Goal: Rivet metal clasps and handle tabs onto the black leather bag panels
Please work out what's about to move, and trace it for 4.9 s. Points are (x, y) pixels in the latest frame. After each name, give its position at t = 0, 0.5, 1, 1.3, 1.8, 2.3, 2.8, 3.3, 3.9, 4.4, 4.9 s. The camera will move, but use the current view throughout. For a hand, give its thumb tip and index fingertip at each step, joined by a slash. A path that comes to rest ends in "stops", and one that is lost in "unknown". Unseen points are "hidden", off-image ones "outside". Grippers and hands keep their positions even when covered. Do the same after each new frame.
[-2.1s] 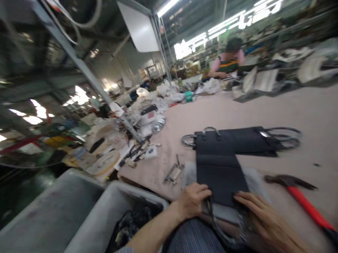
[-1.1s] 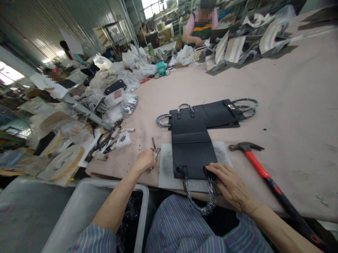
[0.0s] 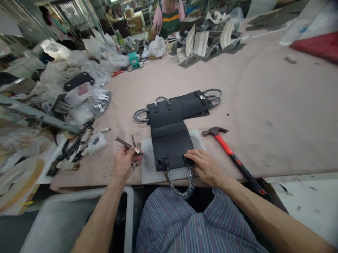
red and black claw hammer: (230, 153) (230, 153) (230, 153) (230, 153) (230, 153) (230, 153) (230, 153) (230, 153) (231, 153) (228, 146) (222, 163)
narrow pronged metal punch: (127, 145) (154, 150) (159, 155) (162, 155) (166, 156) (168, 152) (167, 154) (171, 151) (171, 152) (171, 154) (172, 158)
left hand: (135, 146)/(134, 149) (163, 155)/(160, 151) (168, 158)/(167, 156) (169, 158)/(169, 156) (172, 159)/(171, 156) (173, 156)/(174, 155) (173, 157)/(173, 155) (174, 156)/(175, 155) (175, 158)/(175, 156) stops
right hand: (195, 165)/(183, 157) (196, 165)/(183, 156) (195, 165)/(184, 156) (196, 165)/(184, 156) (195, 165)/(184, 156) (196, 167)/(184, 156) (196, 165)/(185, 156) (196, 166)/(185, 157) (225, 155)/(226, 152) (220, 151)/(227, 160) (211, 164)/(220, 172)

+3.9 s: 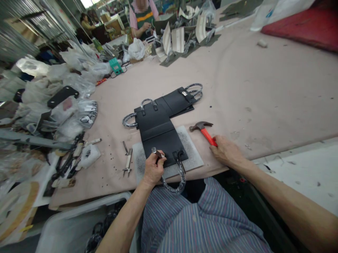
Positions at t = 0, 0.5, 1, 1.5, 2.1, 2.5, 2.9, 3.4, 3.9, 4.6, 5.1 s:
red and black claw hammer: (215, 144) (196, 141) (192, 157) (208, 136) (213, 145) stops
narrow pronged metal punch: (157, 153) (160, 154) (162, 157) (160, 152) (158, 157) (153, 156) (151, 159) (144, 160) (154, 160) (160, 158) (166, 155)
left hand: (164, 158)/(164, 156) (163, 159)/(165, 158) (162, 159)/(164, 158) (163, 158)/(164, 157) (163, 159)/(164, 156) (160, 158)/(161, 155) (159, 159)/(159, 157) (154, 159)/(154, 157) (163, 159)/(163, 156) (166, 157)/(167, 155) (167, 159)/(169, 156)
right hand: (211, 146)/(212, 144) (189, 148)/(198, 154) (182, 160)/(192, 167) (203, 139)/(210, 146) (179, 153)/(173, 149) (180, 153)/(174, 149) (180, 154)/(174, 150) (180, 154)/(174, 150) (180, 154)/(174, 150) (180, 153)/(173, 149) (210, 150)/(210, 145)

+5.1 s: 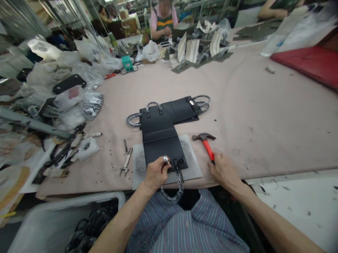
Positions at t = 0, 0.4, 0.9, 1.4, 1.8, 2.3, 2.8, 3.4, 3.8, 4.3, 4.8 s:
red and black claw hammer: (213, 159) (218, 145) (209, 166) (211, 162) (212, 150) (217, 155) stops
narrow pronged metal punch: (167, 161) (168, 158) (168, 157) (168, 160) (170, 160) (139, 145) (110, 150) (111, 155) stops
thin round metal punch: (126, 146) (126, 146) (126, 146) (126, 146) (126, 146) (126, 146) (126, 146) (126, 146) (124, 144) (157, 155) (160, 158)
left hand: (168, 164)/(170, 162) (167, 165)/(169, 163) (168, 165)/(169, 163) (167, 165)/(169, 164) (170, 167)/(170, 162) (147, 146)/(147, 147) (116, 156)/(115, 155) (128, 146)/(125, 150) (126, 147)/(124, 149) (161, 156)/(161, 156) (163, 159)/(166, 159)
right hand: (210, 162)/(211, 157) (214, 145)/(210, 153) (205, 170)/(208, 176) (201, 166)/(210, 172) (204, 153)/(204, 147) (178, 165)/(171, 157) (176, 165)/(171, 157) stops

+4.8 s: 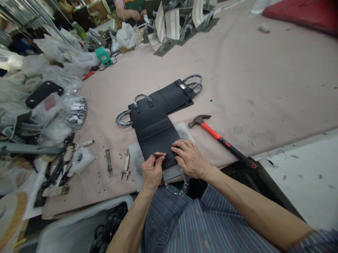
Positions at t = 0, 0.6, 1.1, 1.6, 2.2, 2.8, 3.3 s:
red and black claw hammer: (219, 138) (219, 138) (219, 138) (214, 141) (208, 164) (220, 142) (220, 142)
thin round metal punch: (159, 155) (161, 156) (162, 159) (163, 158) (163, 159) (162, 161) (120, 149)
left hand: (162, 156)/(165, 155) (163, 156)/(165, 155) (164, 158)/(167, 158) (165, 159)/(167, 158) (166, 159)/(168, 160) (167, 161)/(168, 158) (125, 146)/(125, 147)
right hand: (177, 157)/(170, 150) (177, 158)/(171, 150) (213, 140)/(214, 134) (202, 149)/(209, 156) (195, 169)/(205, 174) (187, 153)/(183, 142) (177, 162)/(170, 153)

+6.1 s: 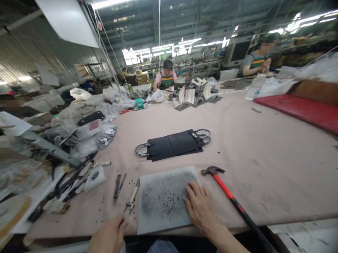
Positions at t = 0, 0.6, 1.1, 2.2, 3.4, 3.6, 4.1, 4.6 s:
black leather bag panel with clasp: (172, 144) (184, 138) (189, 130) (175, 178) (165, 173) (165, 175) (167, 174) (170, 171)
left hand: (130, 206)/(131, 211) (203, 145)/(197, 140) (198, 138)/(194, 139) (158, 177)/(152, 171) (159, 181)/(157, 173) (160, 181)/(158, 174) (137, 188)/(134, 190) (137, 198)/(132, 200)
right hand: (190, 197)/(187, 187) (185, 196)/(186, 184) (184, 195)/(186, 183) (207, 221)/(203, 208) (199, 213)/(198, 205) (199, 217)/(197, 208) (194, 198)/(194, 192) (190, 193)/(189, 188)

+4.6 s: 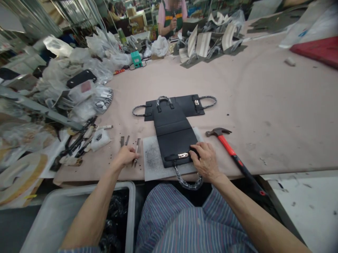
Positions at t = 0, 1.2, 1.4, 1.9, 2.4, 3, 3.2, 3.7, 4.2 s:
wide two-pronged metal punch: (137, 150) (158, 156) (159, 157) (157, 159) (156, 164) (155, 164) (154, 162) (154, 161) (156, 156)
left hand: (139, 156)/(135, 157) (165, 159)/(163, 156) (165, 160)/(165, 158) (164, 160)/(163, 158) (164, 162)/(164, 162) (163, 162)/(164, 162) (163, 161)/(163, 161) (163, 160)/(163, 160) (164, 158)/(164, 157)
right hand: (191, 151)/(190, 147) (191, 151)/(191, 147) (191, 151)/(191, 147) (191, 151)/(190, 147) (171, 150)/(175, 151) (168, 153)/(171, 152) (167, 152)/(170, 152) (171, 151)/(169, 149) (171, 150)/(168, 149)

